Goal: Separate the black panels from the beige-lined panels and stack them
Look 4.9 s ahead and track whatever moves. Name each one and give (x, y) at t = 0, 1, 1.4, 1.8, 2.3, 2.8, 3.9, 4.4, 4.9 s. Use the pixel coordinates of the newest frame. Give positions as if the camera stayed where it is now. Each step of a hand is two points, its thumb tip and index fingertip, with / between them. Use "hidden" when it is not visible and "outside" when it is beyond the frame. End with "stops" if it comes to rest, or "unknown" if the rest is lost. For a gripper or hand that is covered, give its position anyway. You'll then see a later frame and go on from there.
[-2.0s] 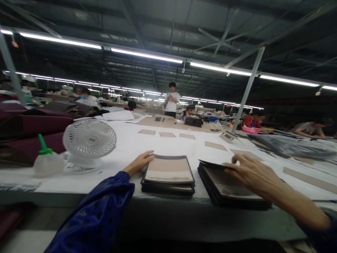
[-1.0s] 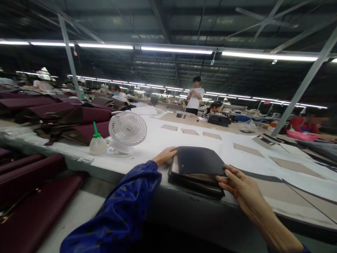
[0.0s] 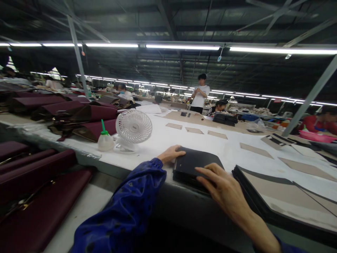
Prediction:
black panel with beige lining: (279, 197) (279, 197) (286, 196) (288, 157) (209, 164) (201, 165) (201, 165) (201, 165) hidden
black panel with beige lining: hidden hidden hidden (297, 199) (297, 199) (297, 199) hidden (213, 159) (203, 162)
left hand: (186, 152)/(185, 150) (186, 152)/(184, 146) (185, 152)/(183, 146) (186, 151)/(184, 146) (183, 143)/(187, 150) (186, 147)/(184, 146) stops
right hand: (201, 175)/(197, 169) (295, 206)/(276, 189) (274, 212)/(272, 183) (319, 141)/(308, 145) (190, 165)/(183, 156) (207, 181)/(207, 161) unknown

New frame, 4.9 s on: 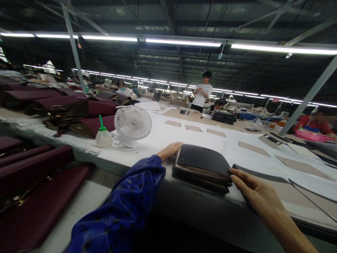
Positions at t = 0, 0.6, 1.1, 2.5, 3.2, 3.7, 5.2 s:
black panel with beige lining: (203, 159) (199, 159) (197, 159) (194, 163) (194, 158) stops
right hand: (232, 175)/(228, 170) (197, 173)/(194, 161) (203, 146)/(200, 149) (180, 146)/(190, 141) (182, 135)/(189, 136) (182, 123)/(185, 125) (181, 121)/(183, 132)

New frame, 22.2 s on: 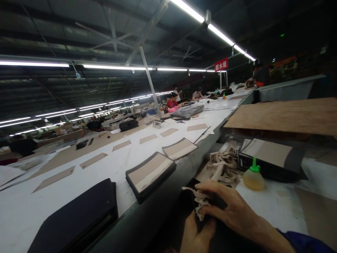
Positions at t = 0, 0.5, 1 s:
black panel with beige lining: (224, 233) (227, 247) (225, 234)
beige cloth rag: (200, 201) (198, 203) (212, 185)
left hand: (212, 219)/(203, 204) (222, 225)/(224, 213) (210, 229)/(204, 218)
right hand: (202, 206)/(195, 188) (199, 195)/(201, 204) (213, 180)/(203, 180)

